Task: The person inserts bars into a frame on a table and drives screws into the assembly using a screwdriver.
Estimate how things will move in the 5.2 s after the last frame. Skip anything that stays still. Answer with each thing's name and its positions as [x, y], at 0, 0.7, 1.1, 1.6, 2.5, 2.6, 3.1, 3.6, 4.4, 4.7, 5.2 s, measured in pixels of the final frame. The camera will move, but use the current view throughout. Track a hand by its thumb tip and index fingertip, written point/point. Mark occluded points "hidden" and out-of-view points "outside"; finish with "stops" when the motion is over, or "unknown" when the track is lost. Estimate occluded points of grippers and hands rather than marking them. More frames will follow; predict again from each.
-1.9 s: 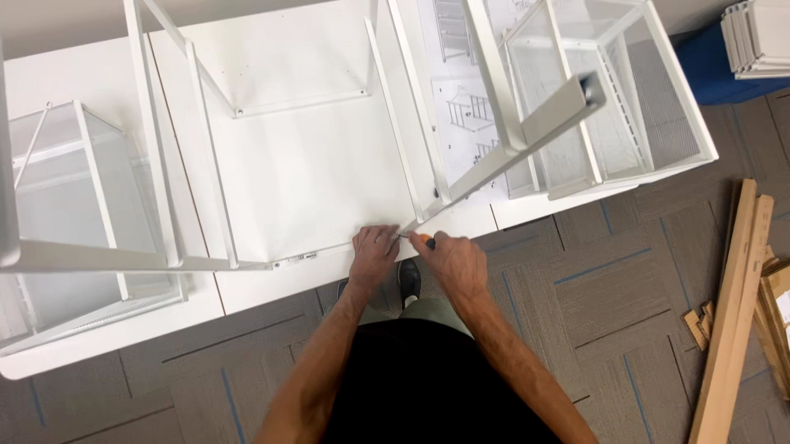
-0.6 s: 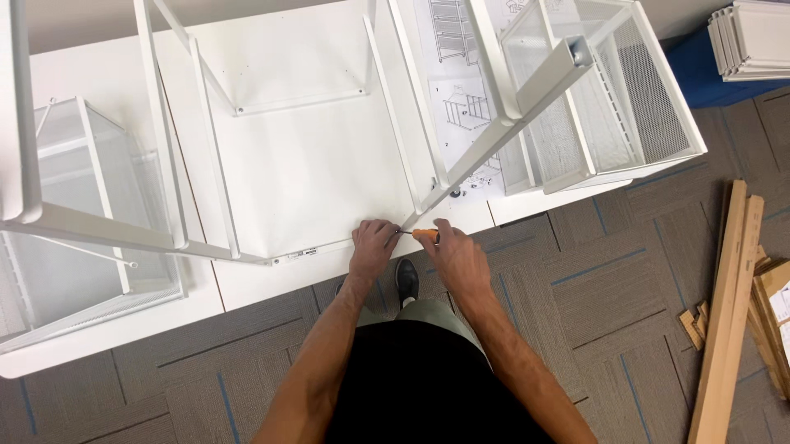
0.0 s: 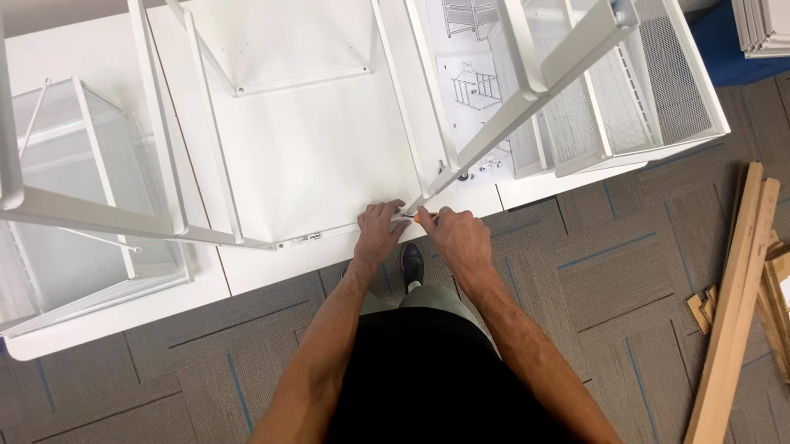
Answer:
orange-handled screwdriver: [422, 218] [405, 217] [395, 206] [397, 198] [417, 216] stops
white metal drawer frame: [315, 136] [308, 135] [303, 135] [295, 137] [317, 130] stops
left hand: [405, 221]/[402, 206] [410, 223]/[403, 205] [400, 212]/[392, 190] [398, 203]/[404, 183] [416, 226]/[418, 207] [418, 228]/[417, 209] [362, 228]/[366, 220] stops
right hand: [419, 220]/[445, 234] [421, 234]/[434, 224] [396, 219]/[400, 211] [397, 218]/[405, 210] [426, 235]/[429, 213] [421, 238]/[413, 218] [427, 225]/[426, 208] [409, 213]/[437, 221] [432, 230]/[433, 215] [433, 225]/[448, 223] [442, 225]/[433, 215]

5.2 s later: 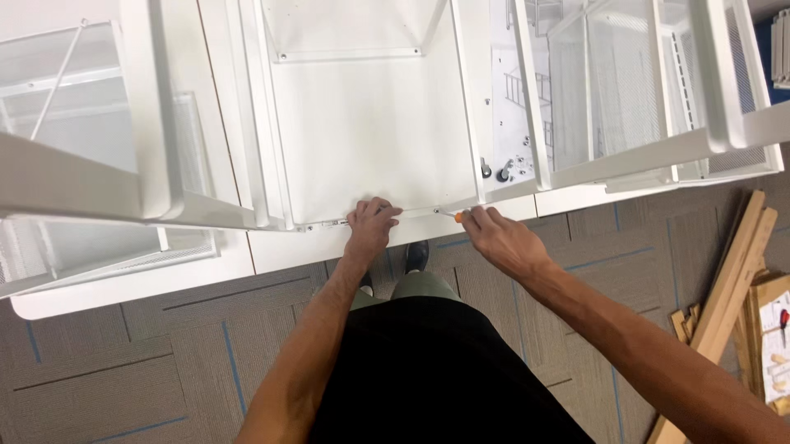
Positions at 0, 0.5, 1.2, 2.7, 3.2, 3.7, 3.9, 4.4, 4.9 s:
orange-handled screwdriver: [459, 217] [459, 222] [457, 219] [455, 219] [453, 214] [496, 233] [513, 218] [505, 197] [514, 132]
white metal drawer frame: [364, 117] [366, 122] [365, 109] [366, 113] [368, 110] [345, 96] [334, 80] [325, 90] [329, 109]
left hand: [395, 217]/[398, 211] [395, 218]/[399, 212] [395, 218]/[398, 212] [396, 218]/[400, 211] [396, 216]/[399, 210] [410, 225]/[419, 205] [436, 218]/[434, 206] [438, 211]/[431, 204] [446, 215]/[447, 211]
right hand: [485, 230]/[476, 219] [457, 228]/[471, 228] [483, 227]/[468, 218] [471, 228]/[472, 229] [459, 217]/[469, 230] [498, 238]/[503, 236] [521, 224]/[520, 217] [508, 199]/[502, 199] [495, 133]/[493, 131]

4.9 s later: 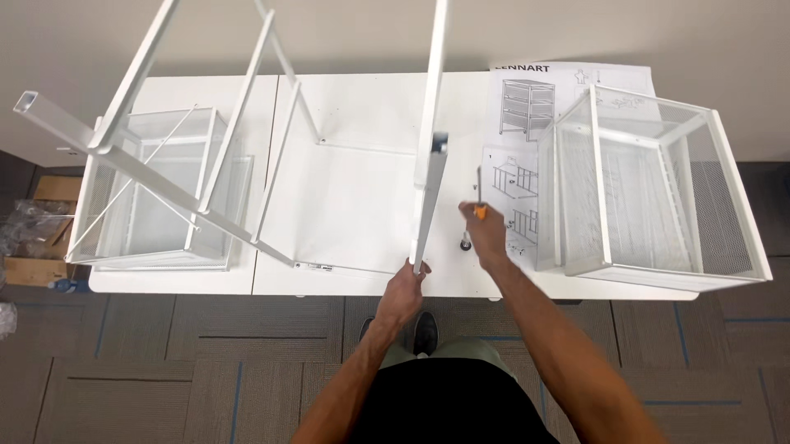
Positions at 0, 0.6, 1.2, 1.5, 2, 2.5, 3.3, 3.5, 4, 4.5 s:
orange-handled screwdriver: [480, 207] [495, 164] [454, 239] [413, 268] [497, 206] [482, 168] [489, 279] [515, 294] [536, 298] [486, 283]
white metal drawer frame: [333, 173] [357, 158] [355, 151] [358, 164] [366, 159] [365, 141] [350, 146] stops
left hand: [419, 273]/[423, 271] [352, 282]/[359, 279] [271, 220]/[273, 211] [263, 193]/[260, 178] [363, 283]/[356, 260] [373, 272]/[375, 272] [353, 258]/[346, 253] [462, 278]/[459, 274] [498, 262]/[492, 260] [447, 261]/[453, 258]
right hand: [460, 205]/[465, 205] [475, 156]/[477, 143] [419, 236]/[435, 228] [384, 266]/[402, 255] [477, 205]/[482, 187] [465, 166]/[469, 159] [479, 278]/[484, 263] [513, 297]/[515, 289] [534, 301]/[536, 298] [486, 286]/[487, 279]

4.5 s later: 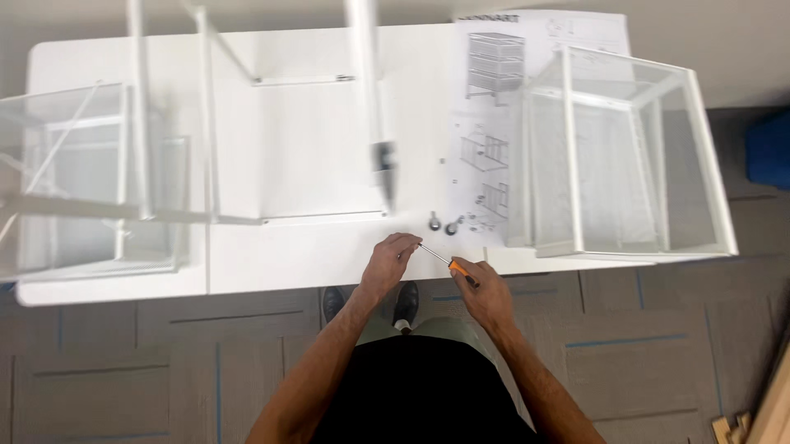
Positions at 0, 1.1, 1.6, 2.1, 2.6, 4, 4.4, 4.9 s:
orange-handled screwdriver: [454, 265] [308, 250] [280, 221] [276, 220] [267, 219] [250, 217] stops
small screw: [418, 244] [266, 229] [250, 223] hidden hidden hidden hidden hidden
left hand: [415, 243]/[421, 238] [266, 248]/[267, 242] [270, 230]/[257, 219] [268, 230]/[259, 219] [266, 230]/[259, 219] [277, 232]/[270, 223] [269, 236]/[263, 231] [266, 227]/[259, 218]
right hand: [455, 269]/[456, 260] [299, 258]/[312, 245] [279, 226]/[280, 217] [271, 225]/[278, 219] [268, 223]/[281, 227] [248, 223]/[265, 221] [246, 222]/[252, 214] [268, 223]/[266, 222]

